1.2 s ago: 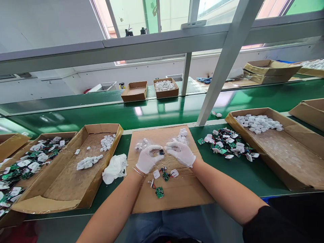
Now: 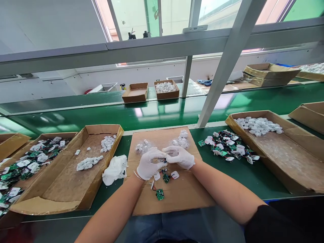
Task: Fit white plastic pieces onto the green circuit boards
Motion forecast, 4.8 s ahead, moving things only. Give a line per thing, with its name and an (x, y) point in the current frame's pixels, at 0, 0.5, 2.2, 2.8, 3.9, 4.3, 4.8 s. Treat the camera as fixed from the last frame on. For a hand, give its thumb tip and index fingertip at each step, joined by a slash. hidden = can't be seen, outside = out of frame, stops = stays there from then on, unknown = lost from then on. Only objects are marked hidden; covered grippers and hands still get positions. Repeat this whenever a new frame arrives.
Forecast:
green circuit board with wired white plate: (164, 160) (166, 164) (166, 165) (165, 166) (165, 168) (165, 165) (165, 166)
left hand: (167, 163)/(166, 158) (169, 168)/(167, 162) (170, 169)/(172, 162) (171, 172)/(174, 162) (172, 176)/(175, 166) (169, 173)/(170, 162) (169, 173)/(171, 164)
right hand: (167, 161)/(163, 152) (172, 173)/(165, 165) (166, 171)/(163, 170) (167, 170)/(164, 170) (168, 168)/(166, 169) (169, 172)/(165, 168) (167, 173)/(165, 168)

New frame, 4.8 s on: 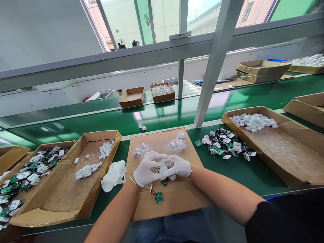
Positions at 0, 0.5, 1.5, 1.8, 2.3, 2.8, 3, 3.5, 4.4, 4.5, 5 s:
green circuit board with wired white plate: (162, 169) (164, 167) (166, 172) (167, 171) (164, 167) (164, 168) (165, 170) (168, 166) (161, 166) (160, 166) (162, 168)
left hand: (166, 175)/(168, 167) (168, 179)/(168, 165) (168, 173)/(170, 164) (166, 167)/(169, 159) (164, 170)/(168, 157) (166, 175)/(167, 158) (166, 173)/(166, 161) (169, 177)/(169, 166) (152, 171)/(154, 144) (154, 173)/(158, 146) (163, 179)/(166, 151)
right hand: (164, 176)/(162, 171) (163, 175)/(163, 173) (161, 170)/(164, 173) (165, 168)/(163, 168) (163, 167)/(162, 167) (162, 166)/(161, 168) (162, 168)/(163, 170) (162, 172)/(165, 174) (160, 166)/(158, 167) (158, 168)/(157, 167) (161, 167)/(160, 170)

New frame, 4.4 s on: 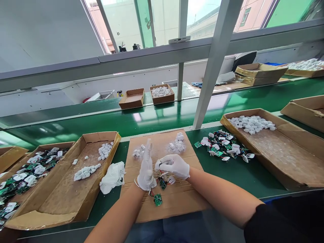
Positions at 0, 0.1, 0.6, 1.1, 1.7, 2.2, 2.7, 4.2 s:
green circuit board with wired white plate: (160, 167) (159, 168) (161, 170) (165, 173) (168, 171) (168, 165) (168, 165) (161, 167)
left hand: (152, 173)/(153, 145) (153, 175)/(158, 147) (162, 180)/(165, 152) (169, 181)/(169, 164) (172, 177)/(172, 167) (170, 174)/(171, 167) (170, 175)/(171, 164) (167, 167)/(168, 164)
right hand: (159, 168)/(157, 168) (158, 169)/(156, 168) (160, 168)/(159, 171) (161, 171)/(163, 174) (160, 170)/(162, 174) (161, 172)/(162, 172) (163, 173)/(164, 173) (159, 168)/(162, 169)

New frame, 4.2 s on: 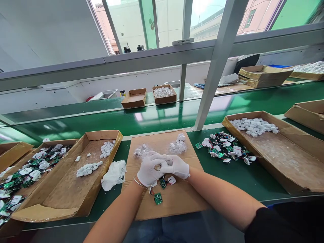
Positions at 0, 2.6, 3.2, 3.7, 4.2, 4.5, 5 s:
green circuit board with wired white plate: (163, 165) (53, 140) stops
green circuit board with wired white plate: (161, 180) (161, 180) (161, 180) (161, 180) (161, 180) (161, 180) (159, 162)
small white plastic piece: hidden hidden (166, 150) (165, 152) (160, 156) (164, 153) (164, 153)
left hand: (167, 167)/(169, 163) (143, 151)/(143, 153) (158, 154)/(157, 155) (160, 157)/(158, 156) (160, 158)/(161, 156) (164, 163)/(161, 154) (161, 159)/(163, 160)
right hand: (160, 167)/(163, 168) (169, 149)/(168, 148) (166, 152)/(162, 152) (165, 151)/(165, 147) (161, 159)/(161, 156) (165, 150)/(164, 146) (163, 151)/(164, 150)

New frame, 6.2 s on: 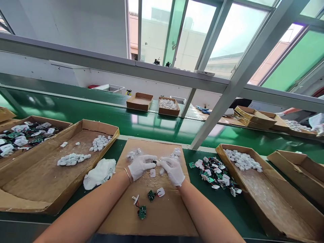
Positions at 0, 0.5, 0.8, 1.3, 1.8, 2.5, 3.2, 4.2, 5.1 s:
green circuit board with wired white plate: (154, 163) (155, 164) (155, 164) (156, 165) (156, 166) (156, 172) (154, 175) (156, 177) (156, 178)
left hand: (157, 165)/(158, 160) (157, 169)/(159, 160) (157, 169)/(159, 159) (157, 171)/(157, 161) (158, 171)/(157, 162) (160, 177)/(162, 167) (163, 182)/(168, 173) (160, 183)/(165, 176) (158, 183)/(163, 176)
right hand: (161, 163)/(161, 160) (163, 161)/(162, 161) (160, 167)/(161, 166) (160, 166)/(159, 162) (160, 167)/(158, 165) (159, 174)/(157, 169) (158, 176)/(160, 177) (157, 180)/(153, 172) (160, 177)/(154, 172)

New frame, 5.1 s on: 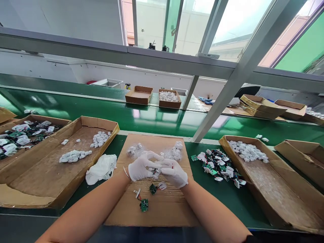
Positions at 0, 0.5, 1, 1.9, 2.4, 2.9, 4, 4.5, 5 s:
green circuit board with wired white plate: (156, 172) (155, 171) (156, 170) (157, 166) (157, 169) (158, 168) (160, 160) (158, 164) (159, 163)
left hand: (159, 177)/(164, 170) (160, 178)/(163, 168) (160, 178)/(163, 168) (162, 171)/(164, 155) (163, 176)/(164, 166) (165, 174)/(164, 167) (158, 166)/(156, 142) (159, 177)/(162, 146) (159, 168)/(163, 152)
right hand: (160, 171)/(154, 167) (159, 171)/(154, 165) (160, 170)/(154, 165) (160, 165)/(157, 156) (161, 164)/(157, 168) (160, 168)/(156, 168) (159, 161)/(159, 155) (156, 167)/(156, 160) (159, 164)/(156, 161)

